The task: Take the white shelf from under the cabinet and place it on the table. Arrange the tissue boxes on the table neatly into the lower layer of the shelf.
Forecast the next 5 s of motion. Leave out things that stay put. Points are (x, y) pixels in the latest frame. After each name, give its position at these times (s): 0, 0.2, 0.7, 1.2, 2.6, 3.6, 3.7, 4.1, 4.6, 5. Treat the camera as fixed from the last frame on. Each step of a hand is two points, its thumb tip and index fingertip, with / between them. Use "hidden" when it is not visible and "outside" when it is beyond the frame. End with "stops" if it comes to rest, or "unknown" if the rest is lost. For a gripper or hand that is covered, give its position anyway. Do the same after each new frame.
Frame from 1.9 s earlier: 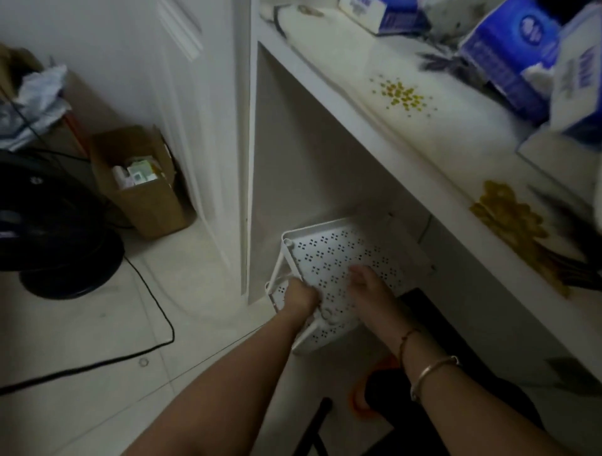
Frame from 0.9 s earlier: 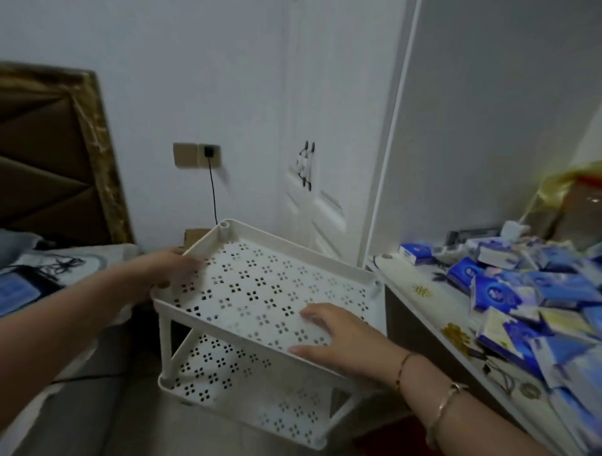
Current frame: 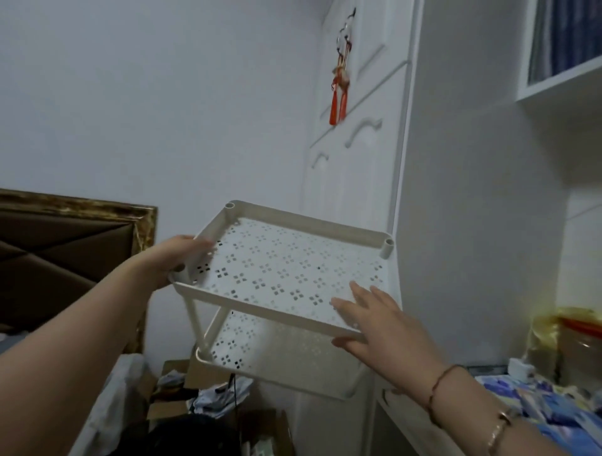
white two-tier plastic shelf: (287, 296) (292, 283) (319, 216) (550, 158) hidden hidden hidden hidden hidden hidden
left hand: (214, 243)/(215, 252) (222, 219)/(209, 230) (358, 131)/(318, 161) outside/(488, 126) unknown
right hand: (330, 333)/(330, 288) (337, 309)/(326, 271) (384, 228)/(369, 193) outside unknown

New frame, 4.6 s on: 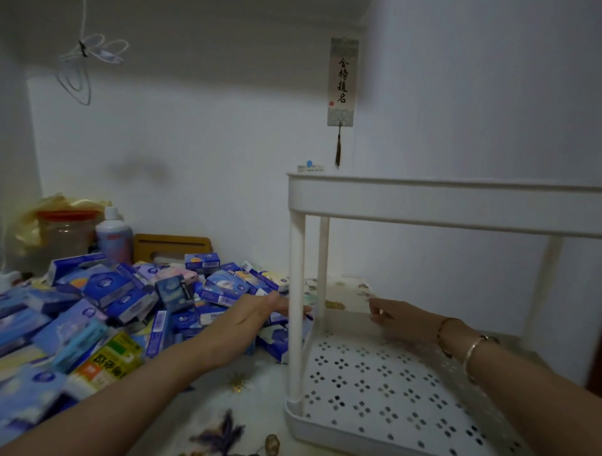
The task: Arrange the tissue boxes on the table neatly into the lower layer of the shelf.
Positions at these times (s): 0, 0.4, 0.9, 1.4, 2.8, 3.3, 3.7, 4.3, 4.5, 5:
white two-tier plastic shelf: (437, 320) (446, 319) (404, 309) (343, 293) stops
blue and pale green tissue pack: hidden hidden hidden hidden (252, 299) (247, 308) (241, 308) (228, 305) stops
light blue swirl tissue pack: hidden hidden hidden hidden hidden hidden hidden (210, 314) (211, 315) (200, 284)
left hand: (282, 294)/(314, 313) (308, 352)/(311, 326) (289, 310)/(293, 294) (239, 297)/(246, 285) (247, 306)/(239, 294) (251, 315)/(254, 296) (255, 325)/(250, 308) (226, 346)/(211, 323) (213, 331)/(210, 304) (210, 279)/(212, 277)
right hand: (370, 313)/(382, 321) (369, 318)/(378, 325) (330, 317)/(339, 324) (279, 289)/(296, 290) (260, 311)/(261, 289) (265, 318)/(268, 300) (251, 324)/(264, 299) (267, 273)/(265, 272) (245, 286)/(254, 279) (271, 255)/(287, 240)

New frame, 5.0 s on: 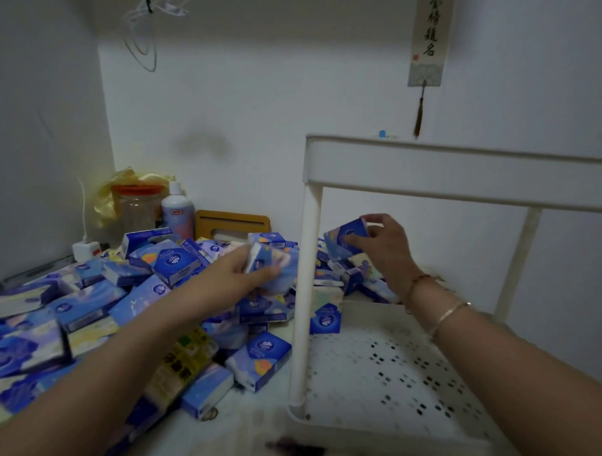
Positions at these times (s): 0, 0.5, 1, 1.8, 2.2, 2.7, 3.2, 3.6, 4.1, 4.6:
light blue swirl tissue pack: (272, 268) (353, 334) (340, 334) stops
dark blue tissue pack: (346, 239) (344, 293) (332, 300) stops
blue tissue pack with orange spot: (259, 360) (259, 360) (261, 360) (264, 360) (272, 308) (278, 305) (272, 265) (285, 259) (338, 255) (352, 249)
blue and yellow tissue packs: hidden hidden hidden hidden hidden hidden hidden (371, 267) (357, 286) (372, 270)
left hand: (283, 262)/(284, 260) (341, 337)/(324, 307) (338, 345)/(318, 321) (272, 393)/(262, 339) (264, 322)/(269, 283) (273, 322)/(268, 306) (290, 296)/(284, 265) (316, 296)/(312, 264) (356, 279)/(352, 240) (367, 277)/(338, 204)
right hand: (343, 237)/(361, 221) (342, 288)/(342, 290) (336, 343)/(348, 320) (353, 299)/(352, 277) (354, 299)/(348, 278) (365, 290)/(364, 282) (368, 265)/(391, 259) (380, 237)/(379, 236) (359, 231)/(360, 227) (347, 234)/(355, 225)

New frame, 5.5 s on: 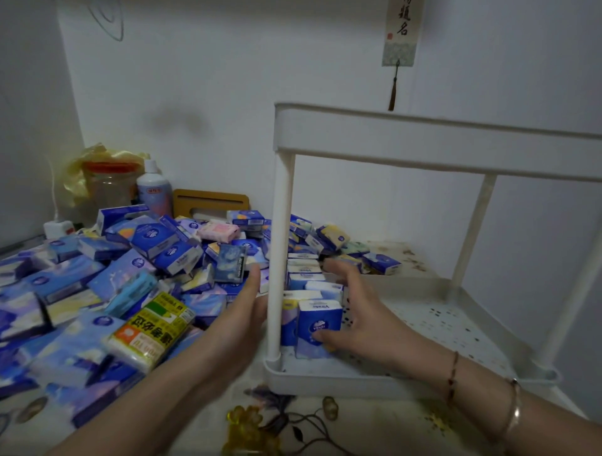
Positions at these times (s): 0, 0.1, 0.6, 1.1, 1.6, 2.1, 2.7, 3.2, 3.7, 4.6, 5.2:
blue tissue pack with orange spot: (319, 328) (319, 328) (308, 328) (303, 330) stops
cream and blue tissue pack: hidden hidden hidden hidden hidden hidden (228, 259) (263, 281) (209, 284) (288, 326) (323, 351)
bunch of blue floral tissue packs: hidden hidden hidden hidden hidden (239, 232) (278, 218) (344, 288) (332, 323) (320, 336) (314, 320)
left hand: (263, 267)/(303, 295) (262, 269)/(306, 303) (275, 273)/(289, 280) (247, 285)/(234, 242) (230, 286)/(218, 243) (206, 259)/(199, 221) (207, 242)/(222, 214) (247, 266)/(268, 237) (187, 279)/(206, 239) (268, 326)/(283, 285) (315, 349)/(350, 318)
right hand: (310, 332)/(321, 259) (312, 333)/(328, 274) (306, 332)/(307, 289) (275, 245)/(262, 248) (243, 276)/(241, 239) (244, 246)/(243, 222) (281, 229)/(274, 208) (348, 305)/(328, 272) (328, 346)/(319, 301) (316, 348)/(327, 353) (329, 353)/(318, 330)

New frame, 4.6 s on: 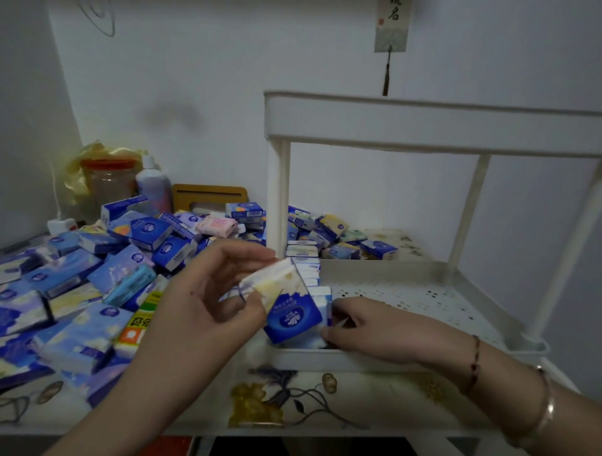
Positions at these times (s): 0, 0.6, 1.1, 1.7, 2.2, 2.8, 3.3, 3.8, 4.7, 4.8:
cream and blue tissue pack: (284, 301) (319, 323) (317, 330) (302, 327) stops
bunch of blue floral tissue packs: (318, 315) (311, 300) (306, 289) stops
blue and lilac tissue pack: hidden hidden hidden hidden hidden hidden hidden (254, 243) (337, 224) (341, 230)
pair of blue tissue packs: hidden hidden hidden hidden hidden hidden hidden (315, 236) (370, 235) (380, 244)
left hand: (265, 302)/(279, 264) (312, 324)/(343, 294) (301, 335)/(331, 313) (310, 339)/(310, 293) (247, 300)/(272, 245) (279, 264)/(276, 267) (271, 262)/(273, 256) (240, 236)/(246, 225) (335, 214)/(332, 207) (341, 217)/(338, 210)
right hand: (314, 327)/(325, 332) (327, 332)/(316, 311) (331, 335)/(317, 309) (322, 336)/(308, 294) (355, 273)/(337, 249) (316, 245)/(334, 245) (314, 250)/(306, 224) (316, 247)/(312, 242) (364, 226)/(361, 226) (372, 236)/(372, 235)

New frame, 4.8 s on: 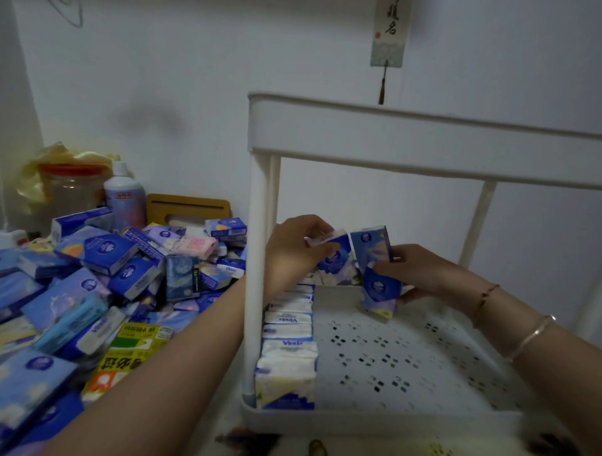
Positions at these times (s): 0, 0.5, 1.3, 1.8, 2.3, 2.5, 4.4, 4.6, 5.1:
blue and lilac tissue pack: (334, 257) (326, 290) (326, 290) (324, 288) (320, 277) (323, 278) (326, 270) stops
pair of blue tissue packs: (376, 272) (373, 303) (366, 310) (369, 297) (333, 300) (336, 300) (328, 302) stops
pale blue and pink tissue pack: hidden hidden hidden hidden hidden hidden (321, 248) (317, 234) (315, 237)
left hand: (334, 242)/(331, 233) (323, 276)/(331, 267) (314, 263)/(334, 256) (310, 263)/(324, 269) (326, 271)/(332, 263) (319, 267)/(323, 265) (236, 270)/(235, 265) (241, 263)/(241, 260) (238, 266)/(235, 259)
right hand: (367, 263)/(367, 260) (378, 273)/(388, 310) (369, 325)/(354, 292) (370, 312)/(365, 278) (323, 313)/(341, 278) (341, 305)/(359, 261) (326, 236)/(315, 237) (326, 226)/(314, 222) (328, 231)/(312, 227)

